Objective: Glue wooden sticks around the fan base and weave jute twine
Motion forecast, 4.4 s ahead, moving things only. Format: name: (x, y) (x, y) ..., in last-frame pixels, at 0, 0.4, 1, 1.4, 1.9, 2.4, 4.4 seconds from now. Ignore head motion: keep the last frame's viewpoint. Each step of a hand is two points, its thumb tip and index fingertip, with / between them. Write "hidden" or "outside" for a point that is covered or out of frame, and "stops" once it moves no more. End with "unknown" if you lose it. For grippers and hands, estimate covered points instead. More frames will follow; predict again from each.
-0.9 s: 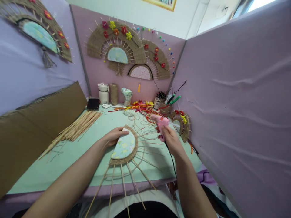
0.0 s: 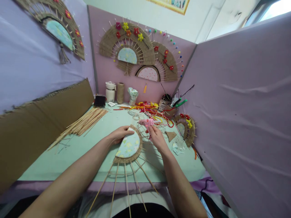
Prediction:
semicircular fan base with wooden sticks: (129, 145) (129, 145) (130, 145) (127, 140) (126, 141) (126, 144) (129, 144)
pink hot glue gun: (149, 124) (149, 124) (149, 124) (172, 121) (172, 136) (174, 139) (174, 139)
loose length of jute twine: (145, 133) (145, 133) (145, 133) (145, 133) (145, 133) (146, 123) hidden
left hand: (137, 133)/(136, 132) (137, 133)/(136, 132) (136, 133)/(136, 132) (132, 127)/(132, 127) (134, 129)/(133, 129) (137, 131)/(137, 131) (136, 129)/(135, 128)
right hand: (149, 125)/(147, 132) (149, 125)/(147, 132) (148, 126)/(147, 132) (171, 123)/(168, 126) (171, 136)/(175, 133) (146, 120)/(145, 119) unknown

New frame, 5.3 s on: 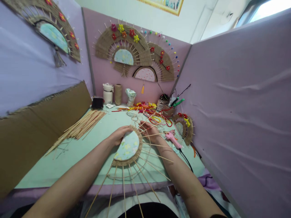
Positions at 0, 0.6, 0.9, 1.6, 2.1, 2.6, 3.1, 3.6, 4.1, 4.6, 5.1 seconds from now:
semicircular fan base with wooden sticks: (128, 147) (126, 149) (125, 150) (125, 149) (124, 150) (127, 150) (128, 138) (130, 140) (132, 145) (132, 144) (132, 142)
loose length of jute twine: (142, 126) (138, 126) (137, 127) (138, 126) (138, 126) (141, 127) (148, 124) (146, 125) (145, 124) (145, 125) (147, 125)
left hand: (134, 130)/(135, 129) (136, 124)/(133, 126) (136, 124)/(133, 127) (135, 123)/(134, 127) (129, 118)/(132, 128) (129, 140)/(133, 134) (130, 127)/(132, 123) (135, 128)/(137, 126) (139, 132)/(141, 131) (140, 131)/(141, 131) (138, 129)/(140, 129)

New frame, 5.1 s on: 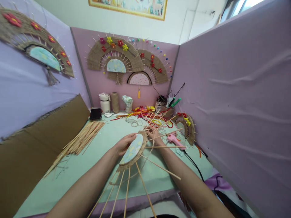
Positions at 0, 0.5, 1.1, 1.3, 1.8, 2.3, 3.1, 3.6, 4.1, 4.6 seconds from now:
semicircular fan base with wooden sticks: (133, 150) (135, 151) (134, 151) (134, 150) (133, 153) (123, 153) (120, 160) (125, 156) (127, 156) (127, 154)
loose length of jute twine: (147, 130) (147, 129) (141, 130) (141, 129) (141, 130) (145, 128) (135, 115) (136, 118) (132, 120) (141, 125)
left hand: (138, 136)/(141, 135) (140, 137)/(141, 137) (139, 137)/(142, 135) (139, 137)/(141, 131) (139, 137)/(137, 128) (130, 135)/(131, 124) (129, 140)/(131, 134) (128, 142)/(130, 138) (131, 132)/(130, 127) (131, 129)/(131, 131)
right hand: (145, 131)/(147, 129) (142, 132)/(143, 127) (145, 131)/(144, 126) (144, 131)/(143, 126) (143, 132)/(143, 128) (143, 133)/(142, 130) (139, 102)/(138, 102) (138, 108)/(138, 109) (133, 109)/(133, 109) (150, 115)/(148, 112)

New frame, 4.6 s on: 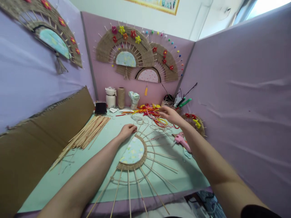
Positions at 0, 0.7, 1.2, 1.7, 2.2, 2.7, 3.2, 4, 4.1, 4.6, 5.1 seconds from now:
pink hot glue gun: (182, 142) (182, 139) (188, 134) (159, 127) (149, 129) (148, 129) (148, 129) (149, 130) (153, 129) (186, 146) (189, 150)
loose length of jute twine: (149, 123) (152, 129) (154, 130) (143, 129) (140, 132) (139, 132) (139, 132) (139, 131) (140, 131) (151, 131) (148, 130)
right hand: (159, 113)/(157, 110) (183, 143)/(185, 143) (187, 135)/(189, 137) (158, 124)/(156, 132) (148, 126)/(149, 135) (147, 126)/(148, 135) (147, 126)/(148, 135) (148, 126)/(150, 135) (153, 126)/(153, 135) (185, 146)/(188, 148) (150, 146)/(146, 140)

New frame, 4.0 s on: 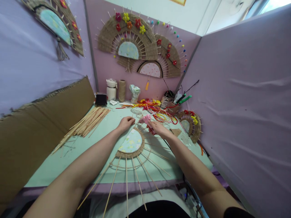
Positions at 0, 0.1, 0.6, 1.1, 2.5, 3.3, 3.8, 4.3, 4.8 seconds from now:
semicircular fan base with wooden sticks: (131, 141) (131, 141) (130, 141) (130, 141) (131, 144) (133, 148) stops
pink hot glue gun: (147, 121) (151, 120) (181, 138) (186, 140) stops
loose length of jute twine: (138, 124) (139, 124) (149, 125) (146, 123) (143, 125) (139, 124) stops
right hand: (147, 119)/(148, 128) (151, 119)/(151, 127) (181, 140)/(184, 142) (147, 137)/(144, 132) (145, 128)/(143, 131) (141, 123)/(136, 123) (140, 123)/(136, 125) (140, 125)/(137, 126) (139, 127)/(138, 127)

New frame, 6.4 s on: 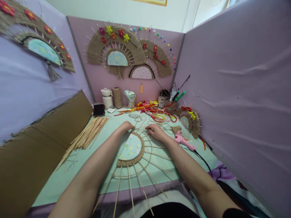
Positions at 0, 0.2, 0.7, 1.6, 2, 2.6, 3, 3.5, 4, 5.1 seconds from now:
loose length of jute twine: (141, 128) (141, 128) (142, 127) (141, 128) (142, 129) (142, 127) (143, 124) (143, 122) (150, 122) (147, 123)
left hand: (135, 128)/(133, 129) (135, 128)/(132, 128) (136, 122)/(132, 128) (135, 124)/(133, 125) (137, 128)/(133, 127) (134, 125)/(132, 127) (132, 125)/(131, 125) (133, 127)/(131, 125) (133, 126)/(131, 125) (128, 125)/(128, 125)
right hand: (149, 129)/(145, 129) (148, 130)/(144, 130) (149, 130)/(145, 131) (148, 131)/(144, 131) (148, 131)/(144, 131) (150, 127)/(146, 128) (149, 123)/(146, 122) (149, 118)/(149, 120) (163, 112)/(163, 113) (160, 116)/(160, 116)

